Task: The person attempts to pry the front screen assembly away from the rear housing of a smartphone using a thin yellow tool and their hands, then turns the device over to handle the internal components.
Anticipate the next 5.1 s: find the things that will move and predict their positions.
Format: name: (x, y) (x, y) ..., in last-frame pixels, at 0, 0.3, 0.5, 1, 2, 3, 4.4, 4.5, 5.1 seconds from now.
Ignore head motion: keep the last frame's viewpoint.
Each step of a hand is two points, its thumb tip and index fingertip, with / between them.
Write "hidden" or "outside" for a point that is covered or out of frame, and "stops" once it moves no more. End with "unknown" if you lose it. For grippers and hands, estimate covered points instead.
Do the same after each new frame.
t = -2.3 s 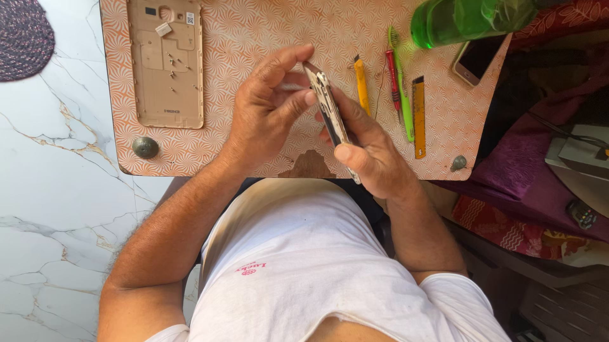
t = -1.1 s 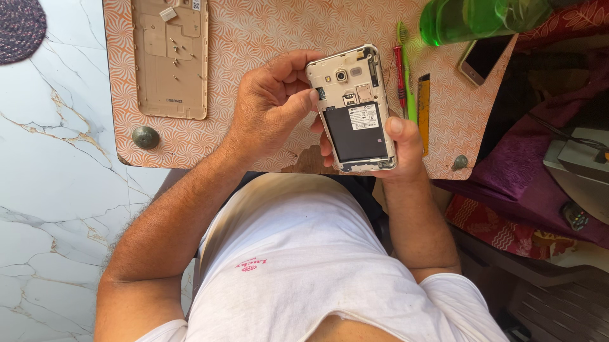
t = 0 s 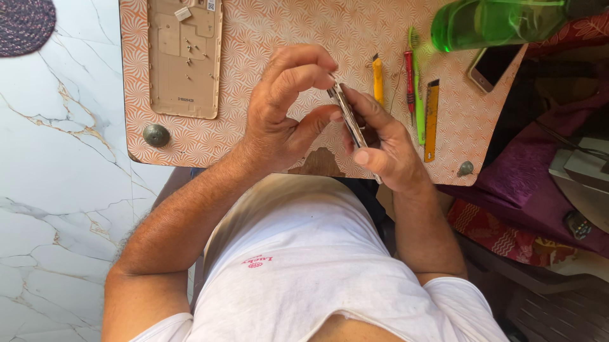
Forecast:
smartphone with back cover removed: (352, 125) (358, 134) (361, 134) (364, 136) (358, 148) (354, 154) (355, 153) (356, 153) (361, 149)
left hand: (346, 114)/(329, 83) (347, 128)/(331, 100) (347, 129)/(331, 109) (342, 138)/(329, 126) (350, 158)/(331, 136) (349, 166)/(332, 133) (346, 161)/(331, 132) (350, 157)/(335, 131) (355, 158)/(337, 133)
right hand: (359, 158)/(347, 90) (361, 169)/(348, 98) (363, 170)/(351, 102) (363, 181)/(357, 111) (364, 185)/(344, 117) (360, 185)/(338, 122) (358, 187)/(337, 125) (358, 186)/(341, 124) (352, 185)/(355, 117)

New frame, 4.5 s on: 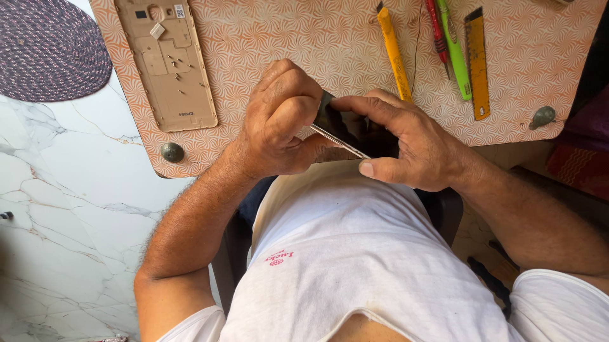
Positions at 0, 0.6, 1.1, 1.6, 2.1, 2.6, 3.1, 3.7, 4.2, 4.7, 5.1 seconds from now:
left hand: (348, 141)/(312, 118) (349, 141)/(315, 120) (352, 142)/(318, 113) (355, 142)/(317, 112) (356, 144)/(314, 112) (358, 140)/(316, 110) (357, 131)/(325, 103) (332, 136)/(327, 107) (350, 136)/(339, 125) (342, 133)/(345, 130) (347, 133)/(344, 127)
right hand: (366, 170)/(337, 103) (361, 169)/(348, 92) (359, 166)/(352, 94) (356, 162)/(350, 89) (353, 161)/(349, 89) (353, 161)/(348, 91) (354, 158)/(348, 92) (350, 155)/(348, 88) (355, 125)/(341, 84) (355, 116)/(335, 88) (355, 114)/(336, 90)

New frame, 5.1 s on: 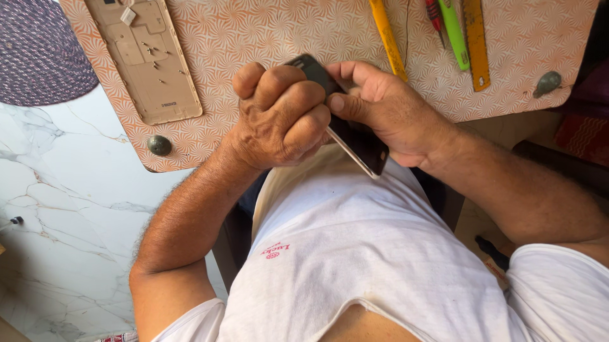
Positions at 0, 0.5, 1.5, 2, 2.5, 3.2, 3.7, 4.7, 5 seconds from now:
smartphone with back cover removed: (339, 116) (333, 74) (336, 73) (317, 48) (326, 32) (330, 64) (330, 58) (347, 92) (345, 91)
left hand: (330, 121)/(324, 114) (292, 79)/(296, 55) (285, 73)/(292, 39) (249, 54)/(257, 32) (297, 92)/(283, 64) (291, 63)/(286, 23) (287, 59)/(285, 18) (317, 71)/(299, 39) (310, 67)/(293, 39)
right hand: (334, 100)/(317, 76) (334, 84)/(335, 23) (311, 76)/(335, 23) (365, 110)/(356, 58) (380, 6)/outside (312, 41)/outside (300, 31)/outside (342, 27)/(285, 79) (338, 23)/(290, 88)

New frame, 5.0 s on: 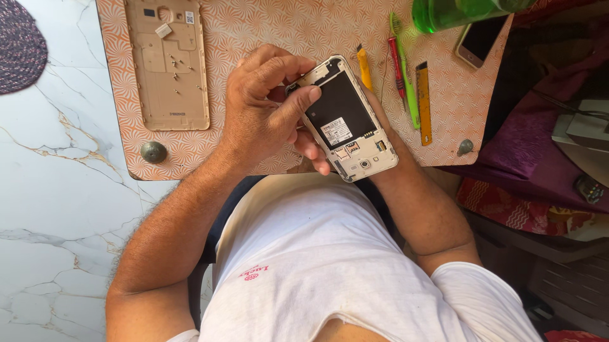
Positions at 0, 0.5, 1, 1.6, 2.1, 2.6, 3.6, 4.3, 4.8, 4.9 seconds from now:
smartphone with back cover removed: (344, 119) (328, 97) (340, 105) (339, 109) (328, 119) (331, 122) (341, 108) (344, 123) (361, 59) (364, 60)
left hand: (319, 94)/(312, 68) (285, 73)/(290, 47) (299, 104)/(305, 52) (316, 103)/(315, 62) (320, 95)/(298, 71) (318, 96)/(297, 79) (300, 85)/(315, 57) (314, 104)/(307, 71) (314, 103)/(314, 92) (304, 106)/(316, 87)
right hand: (343, 67)/(295, 107) (381, 100)/(323, 94) (386, 108)/(344, 88) (361, 136)/(340, 82) (373, 118)/(307, 129) (373, 108)/(305, 133) (335, 130)/(351, 88) (371, 121)/(321, 82) (379, 80)/(371, 70) (384, 77)/(372, 59)

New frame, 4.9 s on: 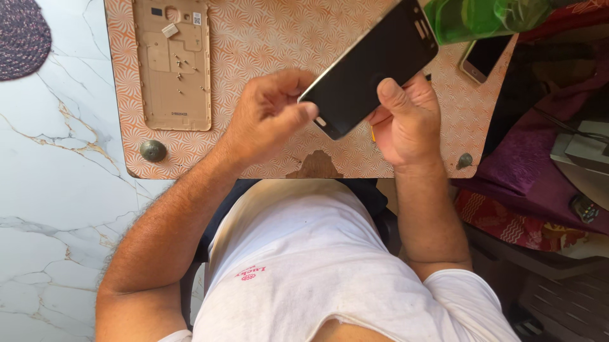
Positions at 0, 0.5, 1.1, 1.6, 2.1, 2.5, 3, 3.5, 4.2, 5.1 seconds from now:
smartphone with back cover removed: (371, 68) (348, 93) (343, 90) (339, 86) (335, 84) (332, 80) (320, 92) (342, 82) (335, 100) (327, 83)
left hand: (310, 111)/(323, 93) (300, 110)/(325, 76) (307, 109)/(325, 81) (317, 112)/(330, 88) (319, 107)/(328, 83) (302, 103)/(315, 63) (300, 95)/(309, 59) (304, 109)/(324, 67) (289, 82)/(292, 22) (290, 82)/(291, 31)
right hand: (390, 87)/(379, 69) (369, 98)/(352, 78) (360, 87)/(345, 67) (352, 79)/(346, 47) (351, 75)/(352, 42) (353, 74)/(356, 43) (351, 68)/(335, 58) (371, 63)/(355, 64) (344, 118)/(363, 82) (302, 123)/(355, 32)

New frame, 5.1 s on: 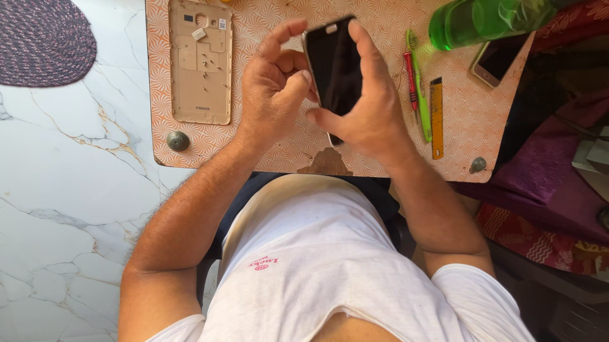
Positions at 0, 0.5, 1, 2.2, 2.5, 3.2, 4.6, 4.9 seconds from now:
smartphone with back cover removed: (335, 76) (346, 91) (349, 101) (355, 103) (354, 102) (366, 96) (366, 108) (365, 109)
left hand: (300, 77)/(301, 28) (307, 83)/(315, 52) (304, 88)/(321, 69) (302, 95)/(335, 77) (304, 94)/(335, 80) (327, 92)/(336, 64) (313, 110)/(336, 100) (310, 111)/(340, 97)
right hand: (311, 116)/(360, 26) (315, 131)/(365, 43) (328, 137)/(368, 55) (335, 139)/(367, 61) (337, 138)/(368, 60) (339, 141)/(383, 53) (355, 144)/(380, 71) (354, 145)/(378, 70)

